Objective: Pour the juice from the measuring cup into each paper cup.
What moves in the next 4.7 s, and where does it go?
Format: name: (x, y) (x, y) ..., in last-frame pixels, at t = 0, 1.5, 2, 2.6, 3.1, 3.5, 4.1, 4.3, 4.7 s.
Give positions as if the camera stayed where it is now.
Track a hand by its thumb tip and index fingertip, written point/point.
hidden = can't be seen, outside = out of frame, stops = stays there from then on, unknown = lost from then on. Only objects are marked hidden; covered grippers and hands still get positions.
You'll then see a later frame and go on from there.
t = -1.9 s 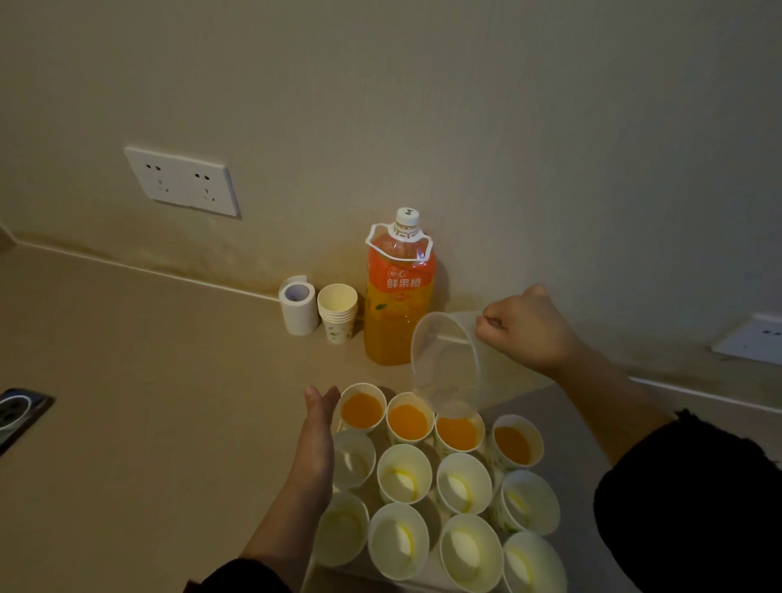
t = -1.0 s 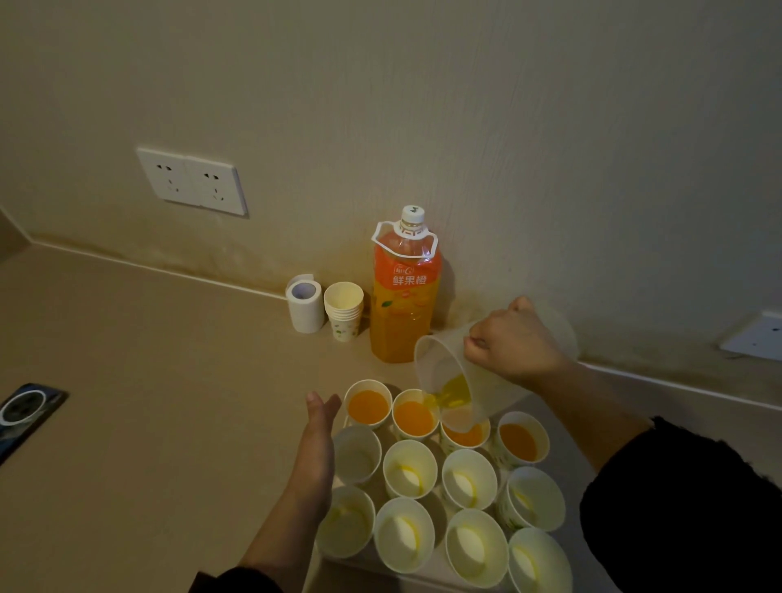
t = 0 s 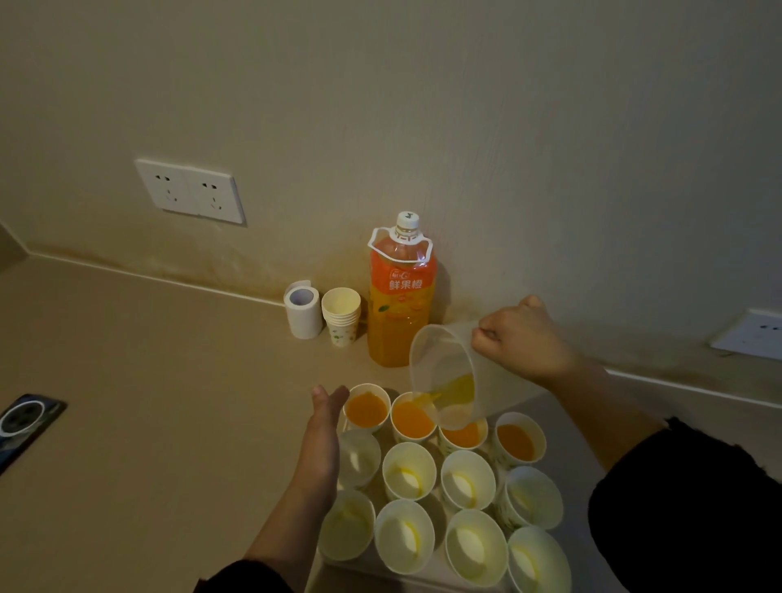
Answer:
clear plastic measuring cup: (477, 370) (560, 394) (553, 393) (554, 392) (553, 397) (560, 399) (652, 439) (650, 443) (634, 433)
left hand: (317, 384)/(349, 383) (349, 379)/(390, 384) (349, 380)/(386, 384) (354, 383)/(389, 388) (354, 380)/(388, 386) (374, 373)/(409, 381) (405, 373)/(433, 384) (400, 374)/(431, 387) (390, 376)/(420, 386)
right hand: (477, 323)/(500, 345) (534, 343)/(559, 370) (522, 349)/(551, 373) (521, 349)/(542, 369) (528, 348)/(556, 373) (573, 351)/(597, 376) (631, 384)/(655, 408) (616, 384)/(640, 411) (600, 382)/(615, 403)

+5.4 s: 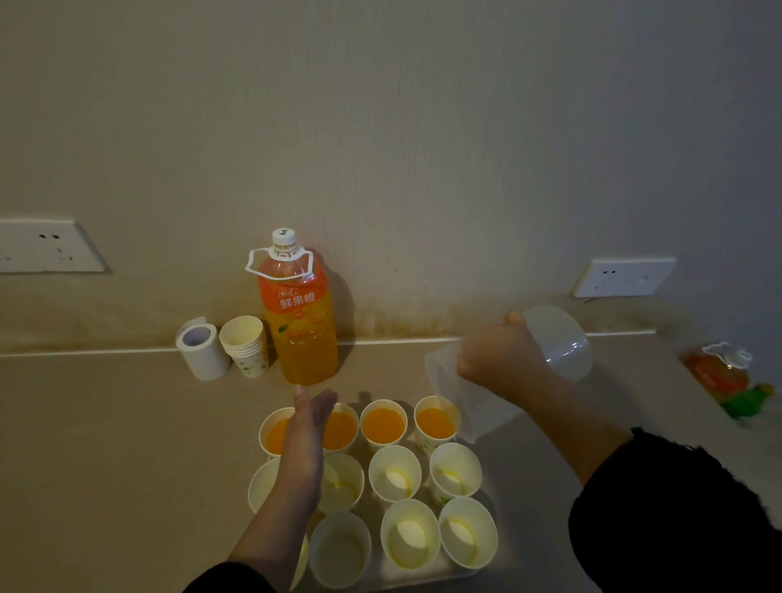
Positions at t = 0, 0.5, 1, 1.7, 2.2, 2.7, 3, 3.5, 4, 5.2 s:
clear plastic measuring cup: (507, 372) (501, 371) (512, 386) (454, 309) (409, 332) (409, 327) (403, 323) stops
white bottle cap: (283, 236) (283, 236) (283, 236) (283, 236) (283, 236) (283, 236) (283, 236) (283, 236) (281, 234) (291, 194)
left hand: (296, 385)/(334, 390) (299, 385)/(337, 388) (304, 371)/(344, 377) (303, 338)/(334, 350) (278, 348)/(316, 355) (284, 354)/(318, 361) (291, 343)/(323, 354) (290, 294)/(247, 289) (312, 271)/(269, 244) (304, 263)/(262, 225)
right hand: (469, 346)/(492, 364) (463, 351)/(479, 368) (495, 343)/(515, 360) (486, 282)/(488, 307) (449, 311)/(438, 327) (452, 306)/(437, 325) (459, 299)/(456, 313) (331, 253)/(347, 237) (271, 232)/(297, 235) (288, 199)/(284, 191)

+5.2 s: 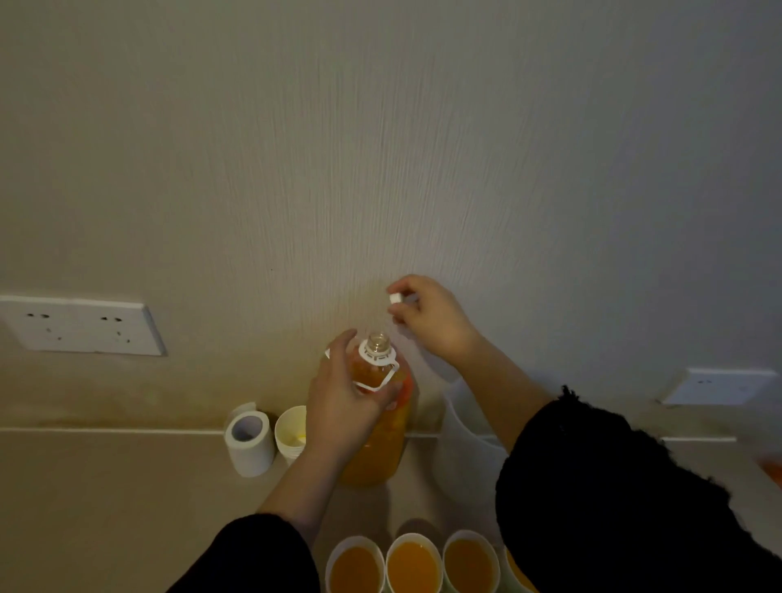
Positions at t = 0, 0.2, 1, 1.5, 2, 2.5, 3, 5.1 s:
large orange juice bottle: (373, 413) (377, 415) (375, 430) (370, 420) (369, 415) (368, 414) (371, 416) (388, 385)
white bottle cap: (396, 298) (418, 299) (385, 336) (297, 492) (302, 508) (306, 522) (309, 534) (309, 534)
left hand: (406, 379)/(356, 327) (381, 332)/(348, 312) (412, 336)/(367, 283) (314, 484)/(299, 454) (324, 516)/(316, 515) (324, 515)/(309, 508) (340, 448)/(316, 431) (433, 414)/(389, 362)
right hand: (389, 302)/(382, 289) (422, 292)/(416, 290) (383, 383)/(375, 361) (349, 370)/(358, 373) (360, 381)/(371, 381) (365, 381)/(367, 377) (355, 318)/(346, 323) (419, 327)/(440, 273)

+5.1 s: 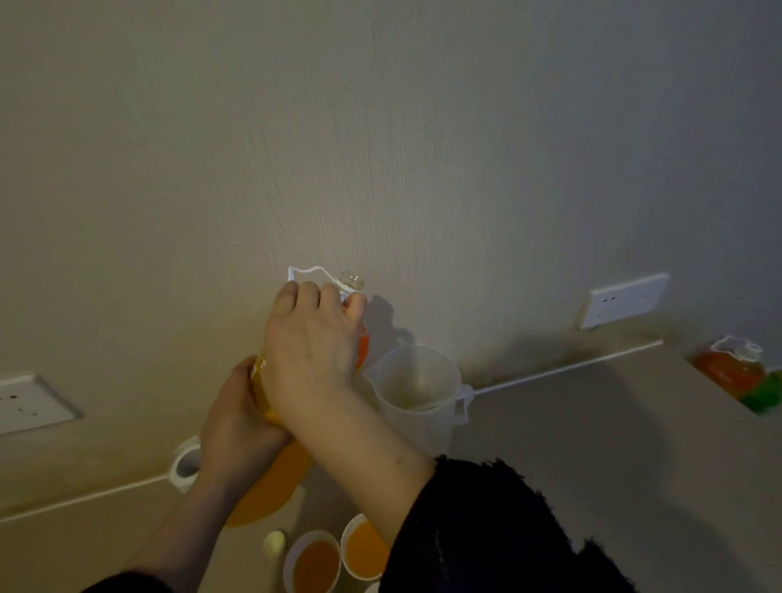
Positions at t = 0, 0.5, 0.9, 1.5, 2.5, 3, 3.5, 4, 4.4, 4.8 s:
large orange juice bottle: (293, 385) (274, 429) (271, 446) (275, 448) stops
left hand: (318, 402)/(284, 364) (302, 472)/(273, 386) (294, 484)/(276, 391) (299, 483)/(279, 388) (299, 475)/(284, 381) (299, 477)/(286, 381) stops
right hand: (285, 326)/(294, 269) (302, 366)/(328, 310) (325, 391)/(330, 361) (334, 391)/(344, 370) (341, 381)/(347, 370) (339, 379)/(353, 362) (337, 378)/(364, 345) stops

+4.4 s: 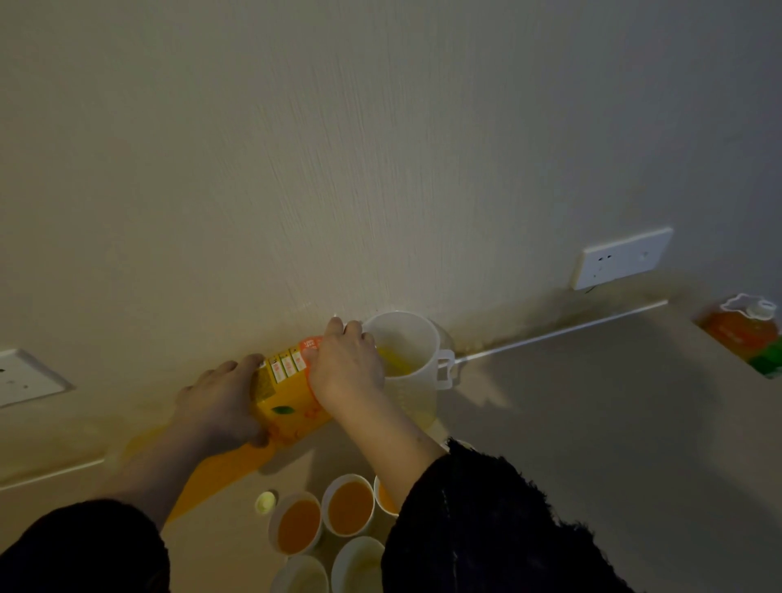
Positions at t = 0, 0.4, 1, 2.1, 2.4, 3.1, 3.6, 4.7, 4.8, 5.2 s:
left hand: (272, 443)/(261, 351) (271, 446)/(261, 355) (269, 448)/(259, 356) (267, 452)/(258, 358) (265, 454)/(258, 360) (265, 459)/(258, 365) (264, 459)/(258, 364) stops
right hand: (309, 346)/(338, 314) (308, 346)/(336, 315) (307, 348)/(333, 323) stops

